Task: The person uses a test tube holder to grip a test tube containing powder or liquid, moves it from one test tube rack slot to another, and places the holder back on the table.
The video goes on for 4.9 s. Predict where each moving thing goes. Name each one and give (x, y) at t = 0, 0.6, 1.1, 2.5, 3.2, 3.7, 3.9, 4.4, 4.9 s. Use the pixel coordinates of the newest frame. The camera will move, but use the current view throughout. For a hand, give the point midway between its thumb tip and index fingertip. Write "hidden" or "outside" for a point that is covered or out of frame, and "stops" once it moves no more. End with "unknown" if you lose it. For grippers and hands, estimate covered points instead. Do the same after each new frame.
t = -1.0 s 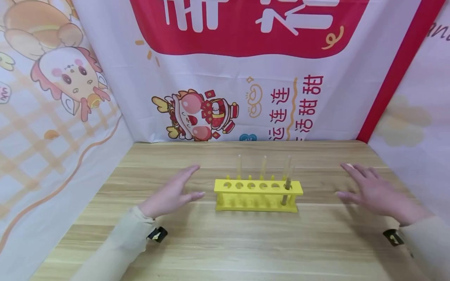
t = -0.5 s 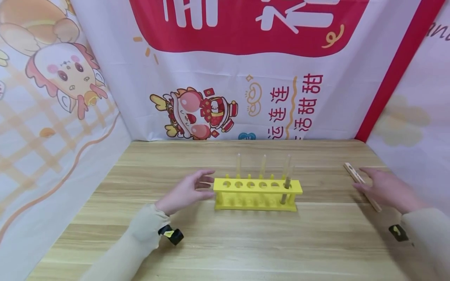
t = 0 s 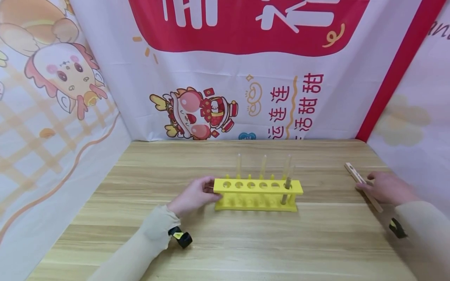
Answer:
wooden test tube holder: (364, 187) (364, 186) (366, 182) (334, 165) (322, 170) (320, 171) (317, 172) (311, 177) (310, 180)
right hand: (359, 184) (357, 189) (360, 186) (335, 170) (322, 176) (318, 176) (316, 178) (311, 182) (309, 185)

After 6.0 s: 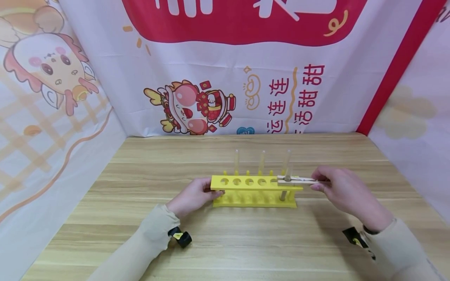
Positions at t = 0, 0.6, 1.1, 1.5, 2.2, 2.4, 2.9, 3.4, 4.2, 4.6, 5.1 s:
wooden test tube holder: (310, 181) (312, 180) (312, 178) (313, 175) (327, 163) (327, 162) (320, 155) (313, 157) (306, 164) (303, 168) (299, 173)
test tube with brown powder: (288, 179) (288, 179) (289, 176) (290, 173) (300, 158) (300, 157) (292, 152) (285, 154) (280, 161) (278, 164) (275, 170)
right hand: (307, 186) (309, 183) (310, 182) (312, 179) (323, 168) (325, 166) (319, 159) (311, 161) (303, 168) (301, 172) (297, 177)

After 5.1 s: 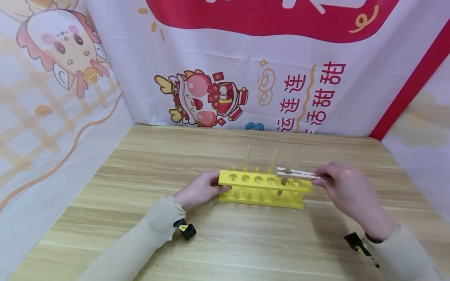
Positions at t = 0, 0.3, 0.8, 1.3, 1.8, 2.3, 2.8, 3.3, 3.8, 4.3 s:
wooden test tube holder: (312, 176) (310, 178) (309, 180) (308, 181) (309, 181) (314, 176) (320, 165) (334, 154) (352, 146) (368, 149)
test tube with brown powder: (288, 170) (287, 173) (285, 176) (285, 177) stops
right hand: (309, 180) (308, 181) (307, 183) (307, 183) (308, 184) (312, 180) (317, 171) (330, 157) (350, 151) (365, 154)

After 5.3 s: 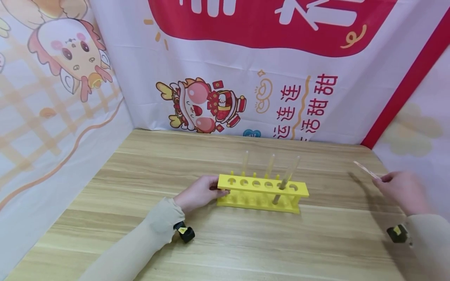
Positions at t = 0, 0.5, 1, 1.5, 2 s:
wooden test tube holder: (378, 180) (373, 192) (371, 201) stops
right hand: (372, 183) (366, 197) (365, 200) stops

